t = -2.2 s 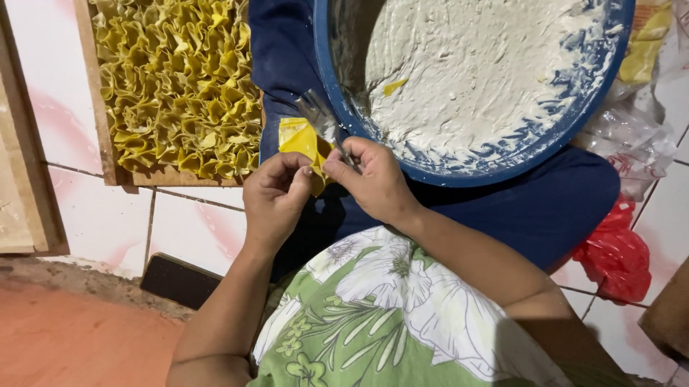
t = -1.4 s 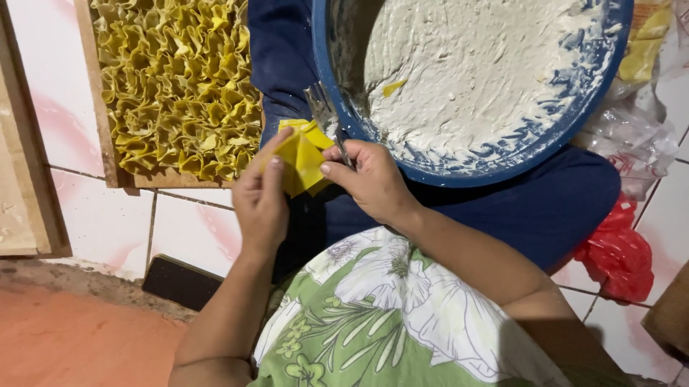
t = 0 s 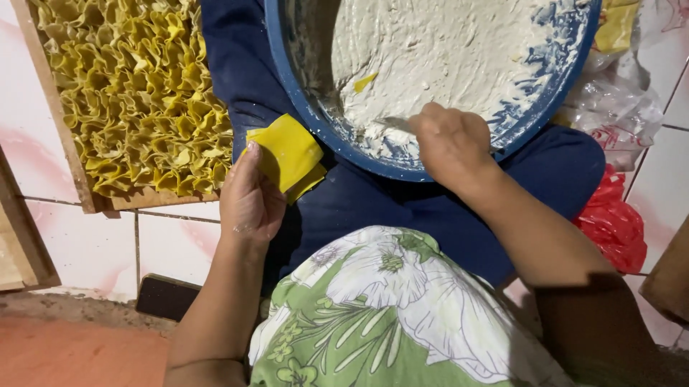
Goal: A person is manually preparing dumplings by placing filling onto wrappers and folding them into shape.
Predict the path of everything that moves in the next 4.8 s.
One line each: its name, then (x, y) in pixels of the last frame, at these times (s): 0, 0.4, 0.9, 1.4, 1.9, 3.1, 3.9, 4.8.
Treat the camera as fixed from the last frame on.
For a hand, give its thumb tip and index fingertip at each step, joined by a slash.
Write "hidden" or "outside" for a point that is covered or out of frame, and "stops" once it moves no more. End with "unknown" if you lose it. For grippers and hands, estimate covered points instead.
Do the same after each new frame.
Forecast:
metal fork: (403, 125) (404, 127) (414, 127) (402, 136) (414, 145) (371, 142) (402, 175) (420, 155)
yellow dumpling wrapper: (286, 149) (285, 149) (285, 149) (285, 148) (289, 143) (327, 137) (350, 146) (361, 158)
left hand: (252, 152)/(264, 163) (254, 147)/(266, 144) (253, 153)/(262, 148) (253, 151)/(264, 146) (254, 139)/(267, 151) (285, 117)/(306, 118) (310, 129)/(339, 117) (338, 136)/(363, 117)
right hand: (429, 130)/(422, 140) (431, 125)/(424, 140) (436, 127)/(430, 138) (417, 136)/(411, 138) (428, 144)/(418, 140) (394, 150)/(389, 143) (380, 162)/(375, 150) (375, 150)/(382, 146)

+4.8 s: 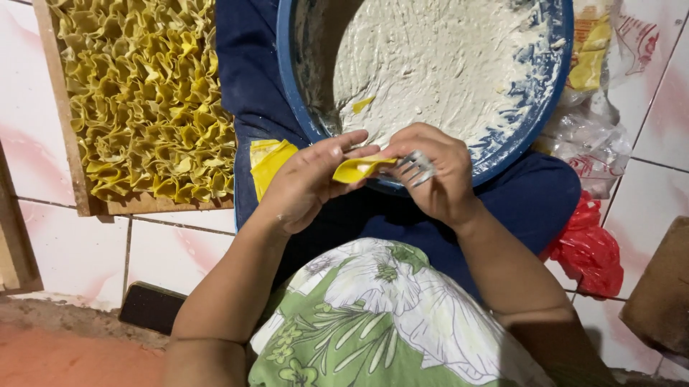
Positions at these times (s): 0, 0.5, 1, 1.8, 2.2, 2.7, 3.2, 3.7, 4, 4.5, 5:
metal fork: (417, 168) (415, 190) (407, 193) (414, 145) (418, 140) (379, 150) (371, 167) (410, 125) (416, 119) (376, 109) (378, 111)
yellow dumpling wrapper: (362, 169) (365, 175) (362, 171) (365, 170) (367, 169) (366, 163) (363, 144) (323, 147) (272, 152) (145, 200) (119, 203)
left hand: (342, 147)/(365, 132) (370, 173)/(374, 153) (363, 165)/(365, 149) (346, 162)/(359, 153) (356, 168)/(361, 155) (356, 166)/(357, 148) (361, 170)/(366, 164) (327, 158)/(317, 124) (272, 155)/(267, 140) (150, 204)/(141, 199) (116, 211)/(111, 211)
right hand: (375, 161)/(382, 158) (371, 169)/(374, 166) (366, 168)/(367, 165) (397, 149)/(391, 146) (388, 156)/(386, 154) (372, 159)/(377, 154) (366, 151)/(367, 152) (410, 130)/(397, 126) (414, 132)/(400, 126) (386, 121)/(376, 125) (388, 128)/(377, 135)

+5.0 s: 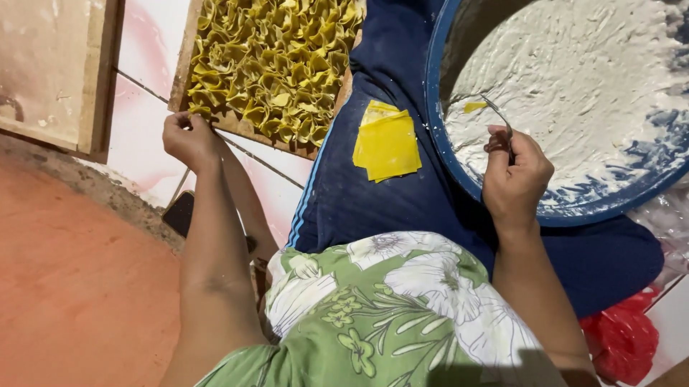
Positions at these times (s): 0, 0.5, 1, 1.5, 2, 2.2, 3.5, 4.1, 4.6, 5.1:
metal fork: (501, 116) (500, 123) (491, 126) (490, 147) (472, 150) (488, 164) (483, 163) (489, 137) (485, 140) (529, 140)
yellow dumpling wrapper: (389, 145) (389, 145) (389, 145) (407, 144) (418, 143) (416, 130) (418, 114) (463, 128) (449, 118) (451, 95)
left hand: (192, 118)/(188, 116) (190, 106)/(182, 99) (266, 91)/(263, 76) (382, 170)/(389, 161) (389, 155)/(391, 154) (384, 122)/(387, 128) (386, 105)/(396, 100) (433, 105)/(445, 109) (416, 90)/(432, 99) (412, 74)/(429, 76)
right hand: (503, 136)/(487, 139) (501, 137)/(492, 135) (499, 146)/(498, 134) (505, 162)/(496, 149) (494, 159)/(488, 160) (506, 170)/(493, 173) (504, 174)/(495, 167) (503, 160)/(507, 147) (502, 157)/(504, 146) (526, 156)/(526, 146)

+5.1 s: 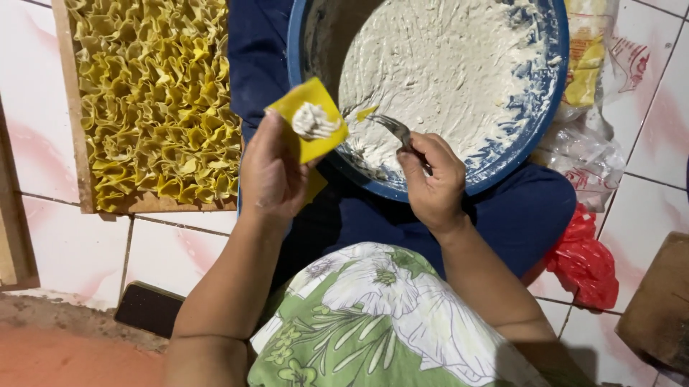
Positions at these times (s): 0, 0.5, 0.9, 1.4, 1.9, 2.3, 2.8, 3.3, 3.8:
metal fork: (401, 132) (391, 170) (398, 164) (421, 157) (410, 180) (409, 177) (402, 175) (422, 144) (428, 152)
yellow dumpling wrapper: (309, 120) (364, 160) (363, 180) (378, 165) (380, 170) (377, 171) (374, 171) (372, 162) (380, 168)
left hand: (273, 111)/(294, 106) (340, 130)/(372, 143) (359, 143)/(388, 168) (358, 153)/(377, 142) (379, 161)/(383, 149) (378, 164)/(378, 156) (375, 162)/(378, 153) (352, 155)/(364, 144) (369, 162)/(376, 153)
right hand: (404, 147)/(401, 138) (392, 158)/(388, 161) (377, 164)/(380, 153) (390, 161)/(398, 153) (384, 166)/(386, 162) (380, 167)/(386, 161) (382, 159)/(380, 159) (404, 156)/(405, 150) (401, 157)/(400, 157)

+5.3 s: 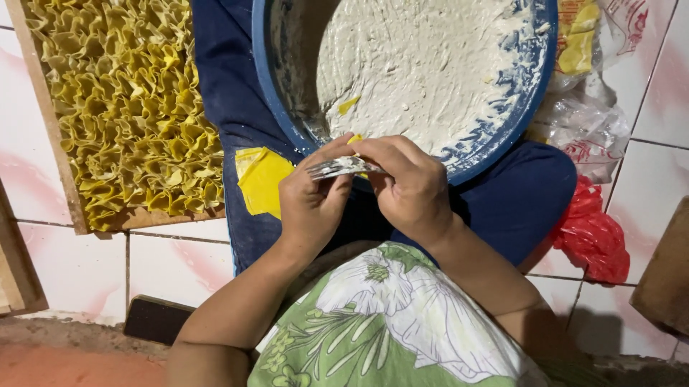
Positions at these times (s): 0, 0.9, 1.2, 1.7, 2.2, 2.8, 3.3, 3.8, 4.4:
metal fork: (350, 167) (385, 121) (376, 120) (374, 119) (377, 121) (376, 125) (396, 134) (391, 148) (388, 155)
yellow dumpling wrapper: (356, 145) (313, 144) (264, 158) (137, 212) (120, 215) (112, 216) hidden hidden hidden
yellow dumpling wrapper: (264, 183) (264, 183) (264, 183) (264, 183) (264, 183) (264, 183) (277, 179) (278, 176) (288, 151)
left hand: (355, 166)/(357, 148) (315, 154)/(292, 110) (267, 160)/(265, 147) (142, 217)/(129, 216) (124, 221)/(117, 219) (123, 229)/(104, 217) (288, 206)/(286, 193) (275, 198)/(275, 197) (250, 148)/(261, 138)
right hand: (366, 155)/(355, 148) (397, 126)/(394, 118) (382, 127)/(382, 121) (382, 127)/(380, 127) (384, 129)/(384, 132) (385, 138)/(382, 127) (413, 143)/(407, 138) (418, 153)/(411, 162) (406, 153)/(400, 164)

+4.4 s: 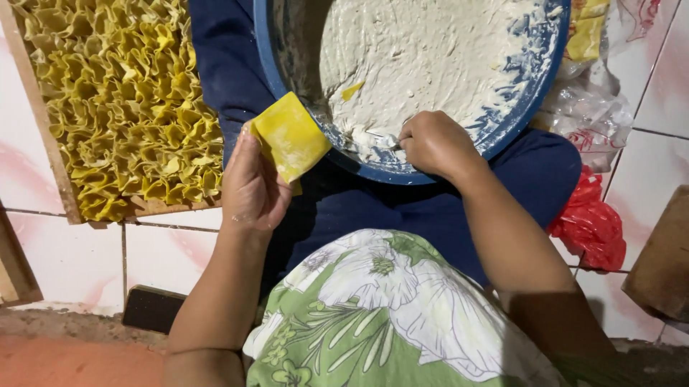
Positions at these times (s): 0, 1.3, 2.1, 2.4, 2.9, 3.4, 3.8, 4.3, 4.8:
metal fork: (390, 142) (371, 141) (365, 116) (347, 121) (346, 123) (386, 108) (374, 126) (365, 138) (365, 137)
yellow dumpling wrapper: (290, 137) (296, 123) (323, 117) (325, 118) (310, 119) (306, 112) (269, 102) stops
left hand: (249, 133)/(261, 123) (272, 119)/(281, 110) (297, 100)/(309, 104) (292, 103)/(319, 99) (274, 106)/(300, 99) (268, 98)/(297, 94) (226, 94)/(251, 87) stops
right hand: (408, 140)/(402, 152) (391, 143)/(387, 150) (385, 132)/(377, 123) (373, 135)/(368, 123) (373, 135)/(368, 126) (404, 121)/(397, 115) (396, 132)/(389, 134) (386, 139)/(383, 149) (384, 138)/(376, 139)

